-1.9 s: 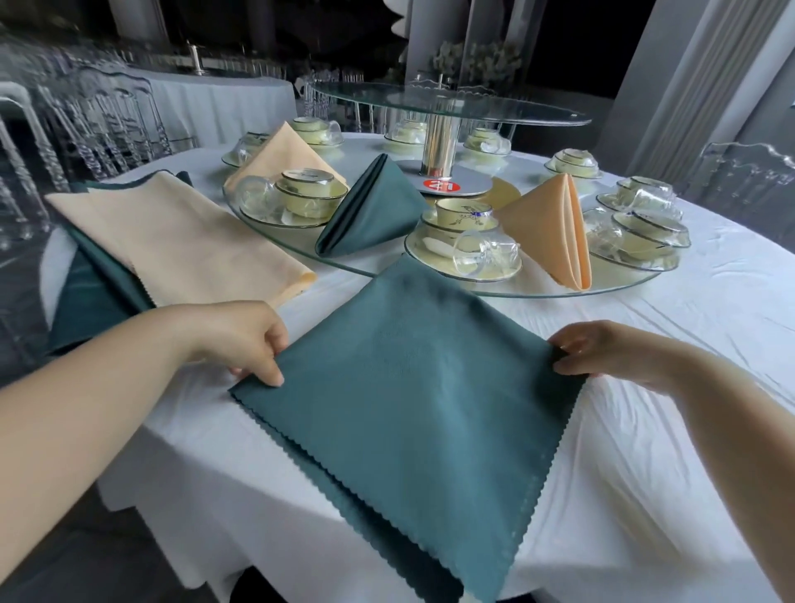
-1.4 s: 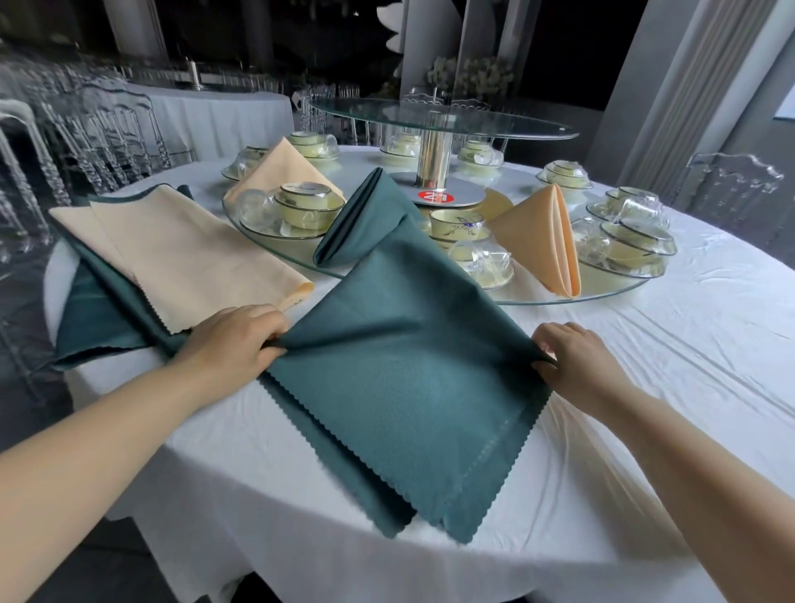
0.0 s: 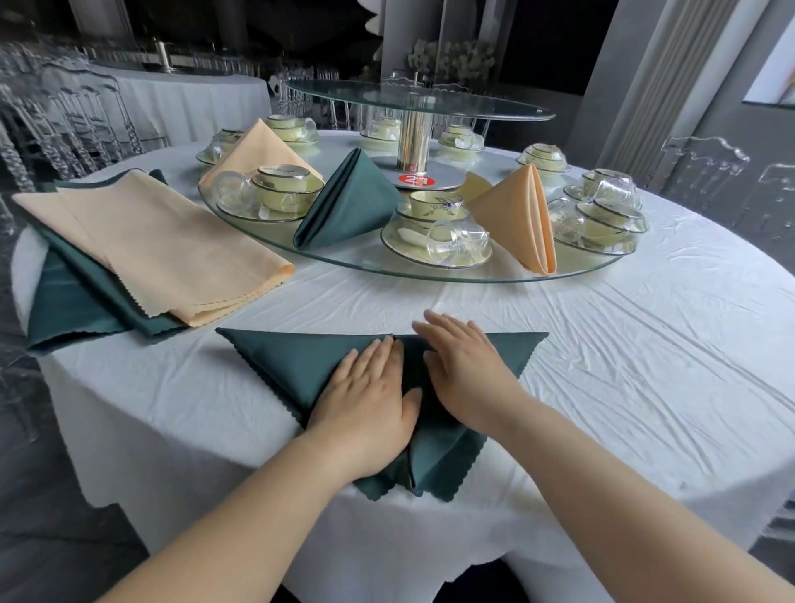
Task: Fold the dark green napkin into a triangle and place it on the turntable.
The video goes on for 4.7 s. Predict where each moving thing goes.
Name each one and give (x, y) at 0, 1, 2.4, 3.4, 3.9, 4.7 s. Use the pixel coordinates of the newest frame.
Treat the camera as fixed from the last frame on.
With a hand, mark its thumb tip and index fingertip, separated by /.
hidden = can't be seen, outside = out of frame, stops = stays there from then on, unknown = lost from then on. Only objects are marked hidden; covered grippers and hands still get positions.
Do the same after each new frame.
dark green napkin: (407, 392) (400, 391) (392, 388) (387, 363) (376, 359) (382, 348)
left hand: (416, 377)/(399, 323) (392, 368)/(380, 309) (325, 349)/(317, 346) (372, 372)/(380, 326) (275, 381)/(265, 341) (243, 310)/(235, 312)
right hand: (426, 340)/(410, 305) (406, 350)/(383, 320) (452, 334)/(451, 327) (402, 368)/(388, 327) (393, 391)/(368, 346) (386, 388)/(363, 343)

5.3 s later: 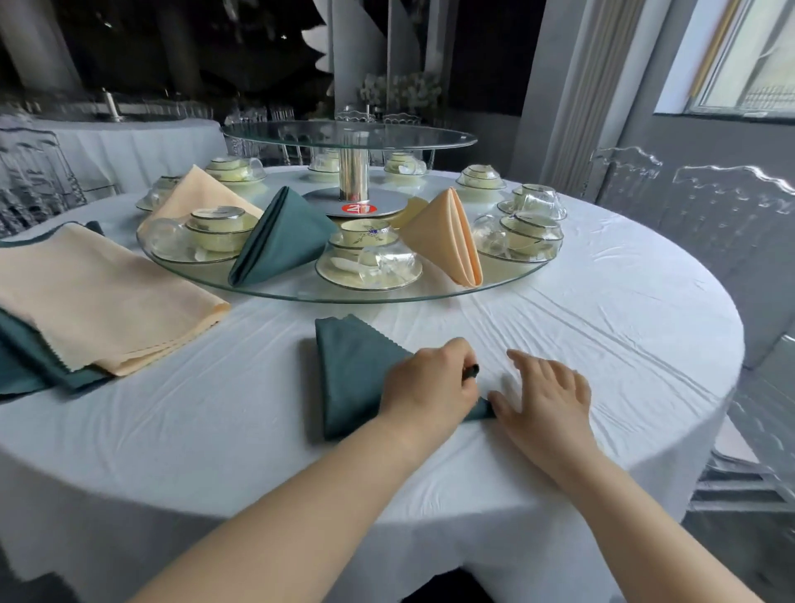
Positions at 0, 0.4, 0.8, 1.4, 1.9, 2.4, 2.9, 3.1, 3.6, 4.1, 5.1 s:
dark green napkin: (366, 379) (374, 376) (377, 377) (390, 381) (379, 387) (380, 391) (382, 387) (374, 381) (368, 376) (367, 362) (356, 370)
left hand: (467, 359)/(467, 353) (472, 394)/(482, 383) (450, 404)/(491, 403) (410, 407)/(386, 339) (350, 325)/(335, 303) (357, 340)/(350, 313) (356, 396)/(358, 381) (341, 461)/(374, 414) (328, 440)/(371, 408) (348, 401)/(354, 380) (361, 303)/(370, 300)
right hand: (490, 377)/(506, 335) (531, 376)/(511, 351) (467, 355)/(445, 329) (449, 373)/(428, 334) (449, 370)/(427, 333) (450, 386)/(413, 345) (451, 381)/(422, 356) (420, 375)/(418, 359) (367, 408)/(362, 372) (392, 361)/(372, 350) (380, 300)/(370, 289)

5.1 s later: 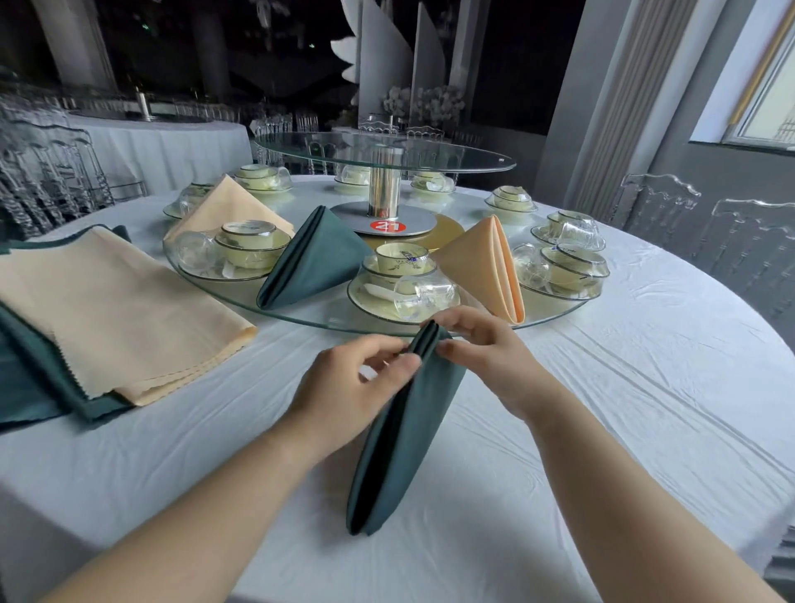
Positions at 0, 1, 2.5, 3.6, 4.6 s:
dark green napkin: (404, 429) (397, 387) (432, 405) (551, 318) (455, 257)
left hand: (419, 358)/(422, 348) (327, 337)/(323, 306) (284, 322)/(289, 301) (378, 369)/(383, 318) (384, 363)/(372, 378)
right hand: (431, 347)/(421, 335) (438, 340)/(445, 323) (468, 343)/(456, 306) (573, 256)/(586, 274) (458, 286)/(489, 281)

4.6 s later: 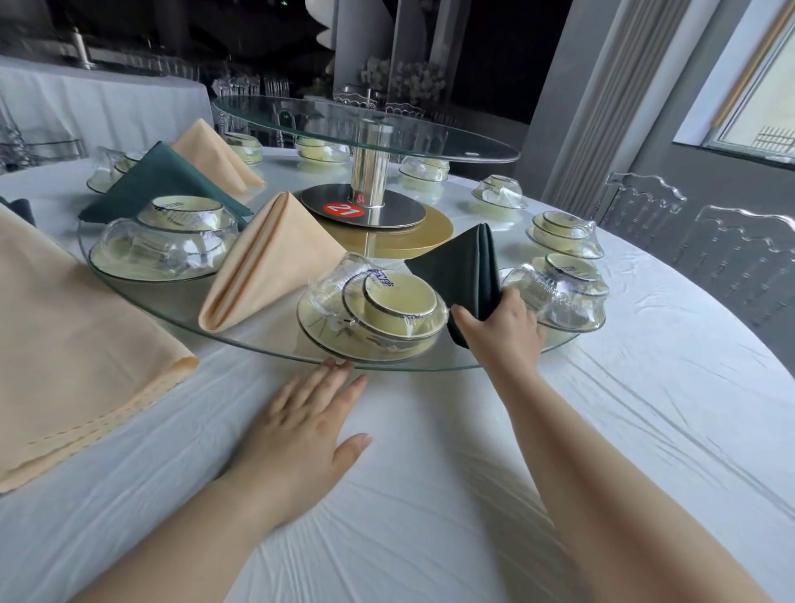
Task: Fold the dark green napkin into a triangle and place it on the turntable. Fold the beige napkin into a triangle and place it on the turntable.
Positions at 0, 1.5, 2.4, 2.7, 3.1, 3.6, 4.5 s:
beige napkin: (56, 348) (56, 348) outside outside outside outside (383, 549)
left hand: (370, 412)/(351, 418) (332, 406)/(343, 391) outside (33, 309)/outside unknown
right hand: (458, 304)/(494, 298) (446, 432)/(453, 400) (450, 439)/(459, 409) (242, 443)/(303, 343) (165, 375)/(148, 426) unknown

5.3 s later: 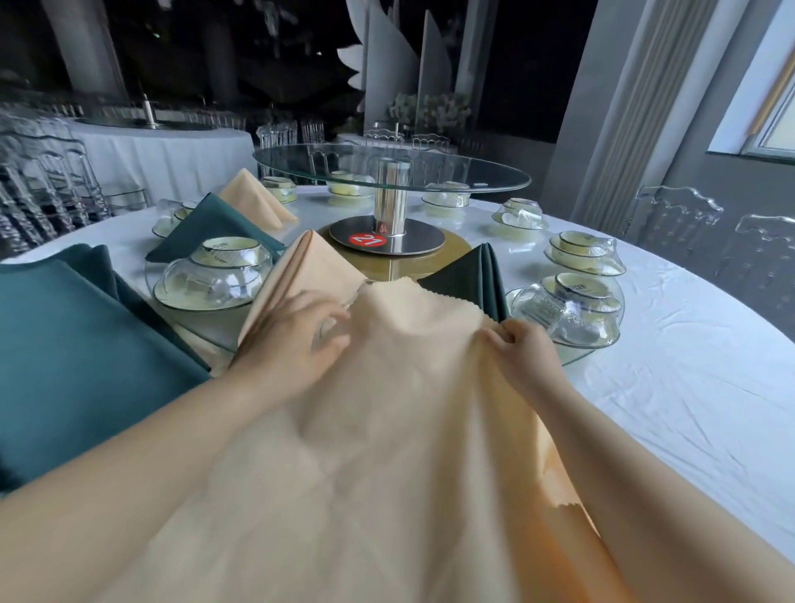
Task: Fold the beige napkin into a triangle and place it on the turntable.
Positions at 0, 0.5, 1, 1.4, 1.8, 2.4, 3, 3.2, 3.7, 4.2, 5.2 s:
beige napkin: (379, 460) (377, 578) (385, 563) outside outside outside (378, 601) (383, 590) (387, 567) (372, 519) (365, 526)
left hand: (361, 333)/(354, 307) outside/(347, 460) (311, 467)/(316, 411) outside outside (328, 574)/outside (372, 490)/(372, 455) (384, 507)/(387, 465) (375, 478)/(380, 478) (354, 307)/(360, 292) (380, 388)/(357, 374)
right hand: (483, 331)/(504, 346) (527, 566)/(538, 471) (674, 463)/(678, 446) outside outside (599, 577)/outside outside outside outside (442, 397)/(465, 414) (425, 369)/(431, 377)

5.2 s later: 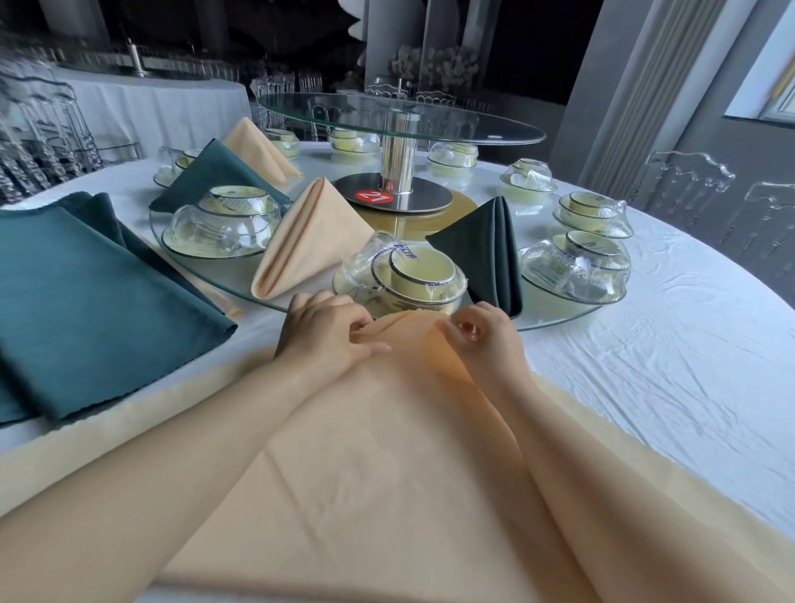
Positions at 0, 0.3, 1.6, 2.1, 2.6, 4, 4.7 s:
beige napkin: (379, 460) (388, 451) (398, 468) (387, 410) (362, 424) (424, 503) (421, 574)
left hand: (393, 336)/(371, 323) (394, 309)/(373, 322) (375, 166)/(278, 237) (373, 248)/(335, 278) (399, 505)/(418, 398) (441, 582)/(403, 552) (436, 521)/(445, 466)
right hand: (437, 319)/(442, 328) (446, 293)/(462, 301) (550, 157)/(533, 208) (475, 248)/(472, 254) (472, 264)/(475, 269) outside (787, 457)/outside

